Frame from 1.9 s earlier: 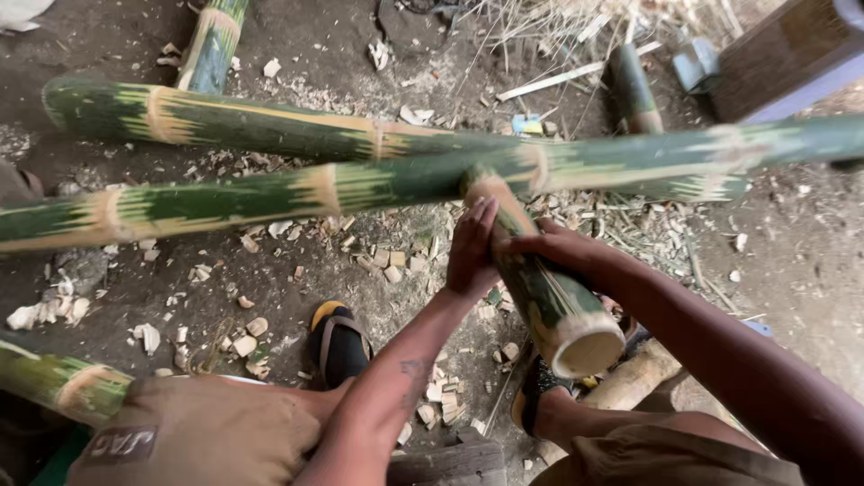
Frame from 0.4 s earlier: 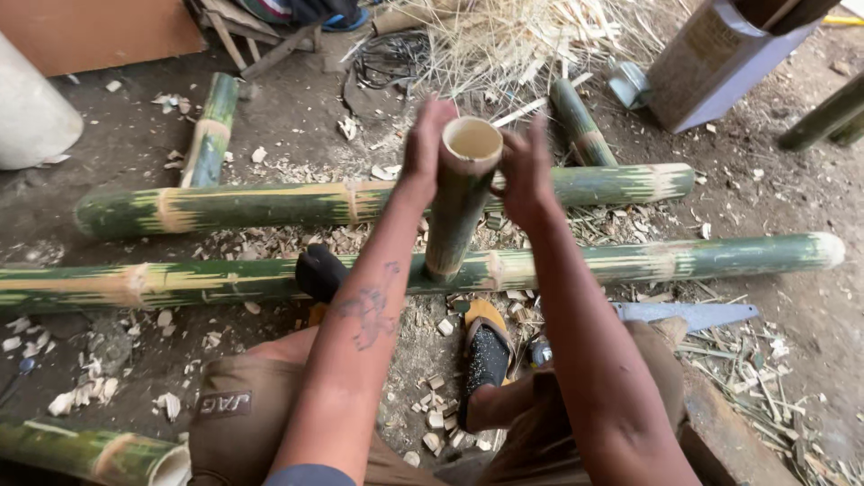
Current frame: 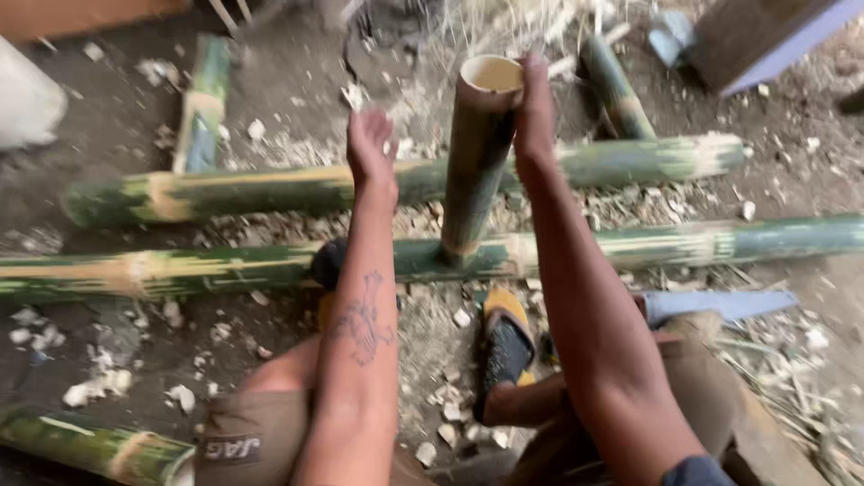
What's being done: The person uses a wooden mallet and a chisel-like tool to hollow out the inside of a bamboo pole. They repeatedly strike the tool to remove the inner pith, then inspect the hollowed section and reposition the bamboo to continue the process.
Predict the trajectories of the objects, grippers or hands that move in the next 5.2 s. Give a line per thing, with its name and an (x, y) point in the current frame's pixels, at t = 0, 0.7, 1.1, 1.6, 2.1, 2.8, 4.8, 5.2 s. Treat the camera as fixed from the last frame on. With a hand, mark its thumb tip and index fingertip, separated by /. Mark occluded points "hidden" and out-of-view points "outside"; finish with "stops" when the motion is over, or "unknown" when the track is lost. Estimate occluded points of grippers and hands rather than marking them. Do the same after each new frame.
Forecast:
short yellow-green bamboo tube: (475, 169) (507, 178) (517, 200) (514, 189) (535, 211) (509, 201) (535, 147) (632, 203)
left hand: (359, 127)/(382, 123) (474, 102)/(467, 75) (466, 110)/(454, 82) (479, 136)/(472, 108) (497, 111)/(477, 96) (415, 130)/(425, 127) (539, 199)/(535, 83) (646, 246)/(612, 173)
right hand: (540, 79)/(514, 82) (684, 99)/(634, 79) (606, 113)/(584, 95) (692, 105)/(639, 86) (668, 104)/(634, 103) (580, 118)/(525, 121) unknown

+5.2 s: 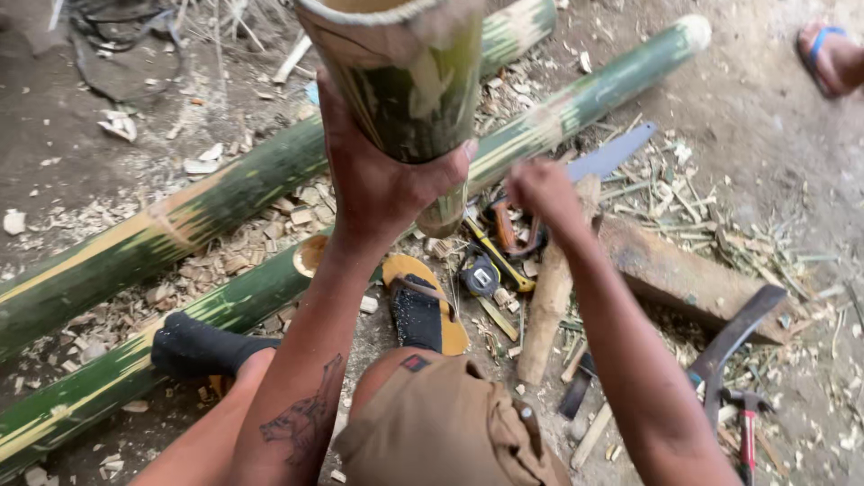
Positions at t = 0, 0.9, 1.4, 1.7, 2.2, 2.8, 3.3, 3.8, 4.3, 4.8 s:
short yellow-green bamboo tube: (419, 115) (333, 144) (157, 208) (142, 218) (200, 181) (202, 169) (212, 169) (203, 167) (210, 167) (217, 176)
wooden club mallet: (553, 290) (487, 174) hidden outside (23, 345) (201, 201) (283, 136) (337, 90) (295, 79) (84, 244)
left hand: (457, 160)/(378, 85) (382, 140)/(253, 92) (112, 181)/outside (116, 194)/outside (235, 152)/(80, 137) (225, 158)/(99, 136) (234, 159)/(118, 138) (225, 164)/(111, 142) (233, 168)/(129, 150) (243, 172)/(139, 156)
right hand: (518, 170)/(519, 194) (511, 261)/(528, 204) (124, 234)/(144, 46) (188, 223)/(220, 87) (281, 289)/(222, 69) (344, 232)/(294, 64) (339, 255)/(310, 84) (299, 255)/(261, 57) (269, 248)/(229, 32) (171, 307)/(58, 31)

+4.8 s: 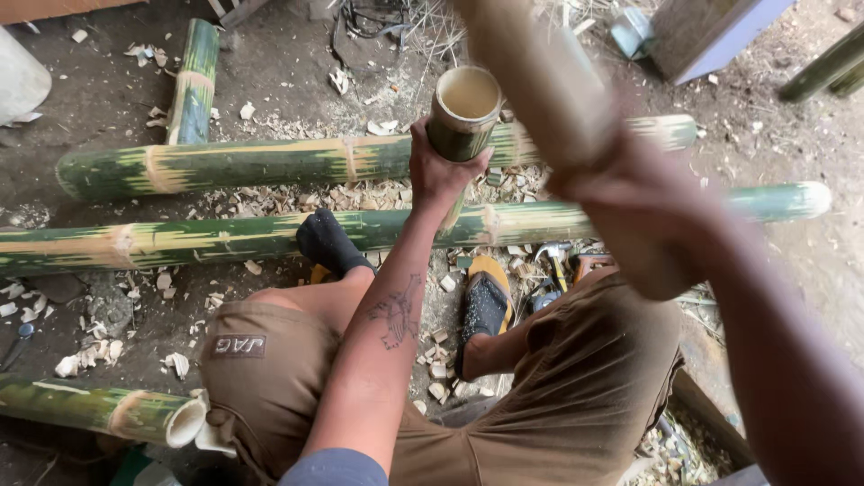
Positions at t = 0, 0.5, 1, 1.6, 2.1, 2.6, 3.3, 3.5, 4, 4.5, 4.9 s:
longer green bamboo pole: (385, 228) (385, 228) (385, 228) (385, 228) (405, 247) (326, 245) (258, 235) (205, 226) (236, 258) (124, 206) (145, 245)
short yellow-green bamboo tube: (459, 149) (449, 156) (411, 179) (411, 179) (524, 166) (407, 191) (130, 213) (122, 265) (106, 216) outside (83, 336)
wooden club mallet: (567, 108) (538, 136) (610, 333) (660, 291) hidden hidden hidden hidden hidden hidden hidden
left hand: (492, 150)/(438, 113) (483, 171)/(437, 137) (496, 248)/(494, 249) (529, 193)/(477, 178) (540, 184)/(512, 142) (427, 224)/(384, 161) (212, 200)/(134, 228) (233, 241)/(166, 282) (157, 213)/(88, 247) (130, 259)/(88, 285) (425, 255)/(417, 243)
right hand: (538, 167)/(581, 26) (561, 224)/(587, 116) (578, 379)/(625, 370) (533, 259)/(544, 212) (536, 274)/(531, 228) (447, 286)/(461, 248) (444, 277)/(449, 207) (476, 302)/(468, 230) (478, 305)/(465, 250) (437, 266)/(415, 223) (469, 290)/(475, 228)

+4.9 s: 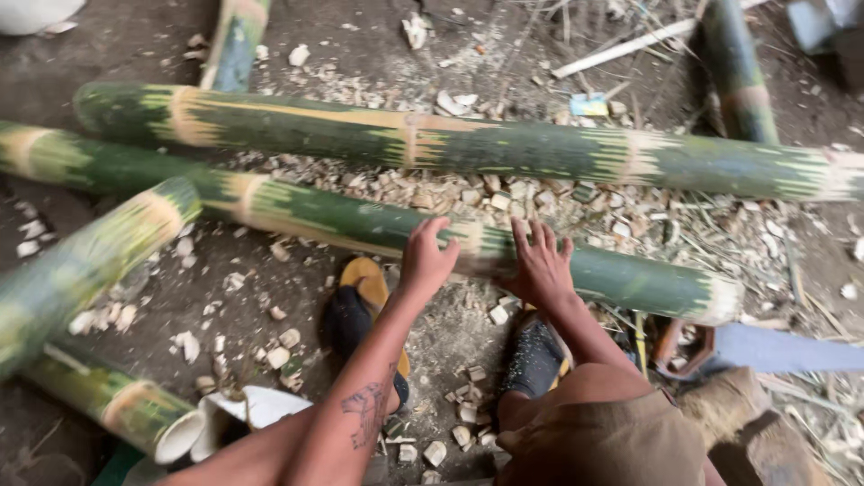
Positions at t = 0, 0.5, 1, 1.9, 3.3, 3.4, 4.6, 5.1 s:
longer green bamboo pole: (155, 175) (204, 152) (210, 179) stops
thick green bamboo pole with holes: (499, 147) (499, 147) (536, 171) (464, 138) (379, 174) stops
short yellow-green bamboo tube: (88, 263) (180, 243) (198, 261) stops
short dark green bamboo tube: (736, 74) (736, 74) (818, 35) (804, 60) (752, 202) (742, 207) (842, 241) (849, 241)
short green bamboo tube with pale band: (239, 30) (239, 30) (250, 26) (160, 13) hidden hidden hidden hidden
left hand: (451, 239)/(446, 223) (504, 213)/(503, 200) (510, 209)/(514, 150) (464, 195)/(467, 165) (737, 187)/(718, 81) (732, 176)/(703, 101) (730, 173)/(718, 132) (749, 157)/(739, 123)
right hand: (492, 286)/(515, 219) (522, 277)/(541, 227) (574, 216)/(596, 148) (535, 213)/(561, 151) (734, 174)/(736, 145) outside/(859, 60) (770, 153)/(737, 128) (818, 167)/(771, 153)

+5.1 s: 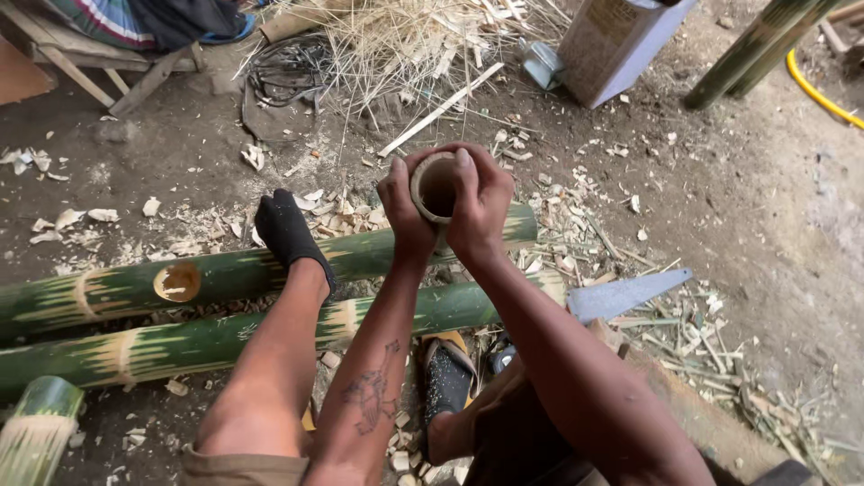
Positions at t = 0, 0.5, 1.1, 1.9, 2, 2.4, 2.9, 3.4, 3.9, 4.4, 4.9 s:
longer green bamboo pole: (41, 370) (41, 370) (41, 370) (41, 370) (41, 370) (41, 370) (41, 370) (41, 370) (41, 370) (41, 370) outside
thick green bamboo pole with holes: (143, 288) (143, 288) (143, 288) (143, 288) (143, 288) (137, 265) (162, 250) (178, 242) stops
short yellow-green bamboo tube: (30, 452) (30, 452) (30, 452) (30, 452) (30, 452) (30, 452) (30, 452) (30, 452) (30, 452) outside outside
short dark green bamboo tube: (441, 209) (453, 209) (438, 166) (430, 184) (447, 192) (412, 171) (407, 179) (413, 176) (347, 198) (182, 366) (217, 329)
left hand: (428, 172)/(429, 151) (413, 167)/(439, 154) (438, 119)/(388, 45) (392, 206)/(355, 192) (386, 254)/(351, 213) (372, 266)/(362, 210) (373, 250)/(368, 192) (357, 224)/(355, 181) (317, 348)/(306, 322) outside outside
right hand: (470, 163)/(455, 163) (476, 166)/(462, 157) (520, 86)/(484, 64) (467, 257)/(484, 207) (469, 253)/(491, 210) (425, 231)/(447, 197) (420, 238)/(445, 210) (424, 235)/(454, 212) (344, 241)/(375, 227) (188, 414)/(233, 384) (228, 379)/(272, 358)

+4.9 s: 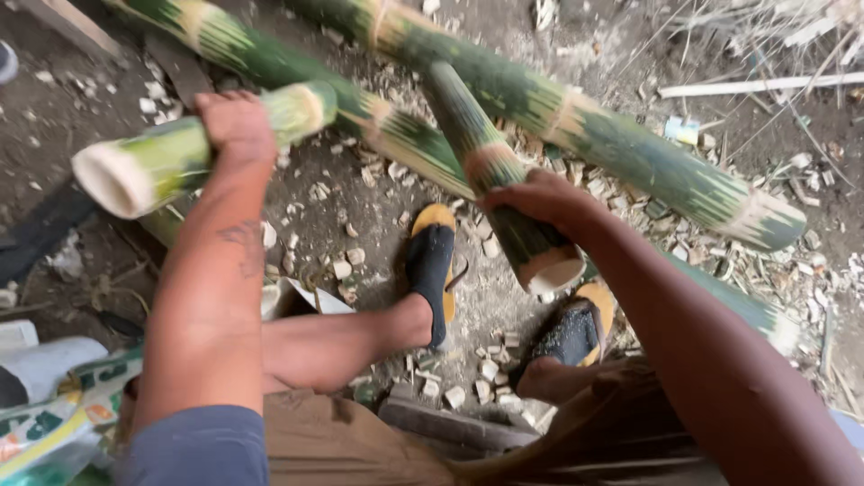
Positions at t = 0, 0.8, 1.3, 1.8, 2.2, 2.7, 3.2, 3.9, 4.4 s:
longer green bamboo pole: (297, 74) (342, 116) (354, 127) (350, 117) (355, 106) (304, 88) (345, 80) (359, 117) (346, 110)
short yellow-green bamboo tube: (209, 139) (294, 180) (291, 203) (296, 185) (305, 147) (297, 30) (430, 16) (411, 80) (380, 61)
short dark green bamboo tube: (495, 169) (561, 236) (555, 232) (558, 230) (575, 231) (644, 266) (673, 286) (766, 274) (753, 285)
left hand: (254, 134)/(241, 95) (338, 174)/(342, 150) (336, 188)/(352, 153) (354, 175)/(362, 139) (375, 167)/(390, 140) (352, 106)/(362, 78) (508, 234)/(545, 184) (522, 251)/(548, 202) (518, 246)/(544, 196)
right hand: (482, 212)/(505, 221) (553, 282)/(592, 260) (546, 279)/(592, 244) (549, 280)/(598, 249) (567, 287)/(606, 265) (633, 315)/(676, 301) (659, 357)/(699, 326) (753, 320)/(781, 309) (826, 301)/(757, 325)

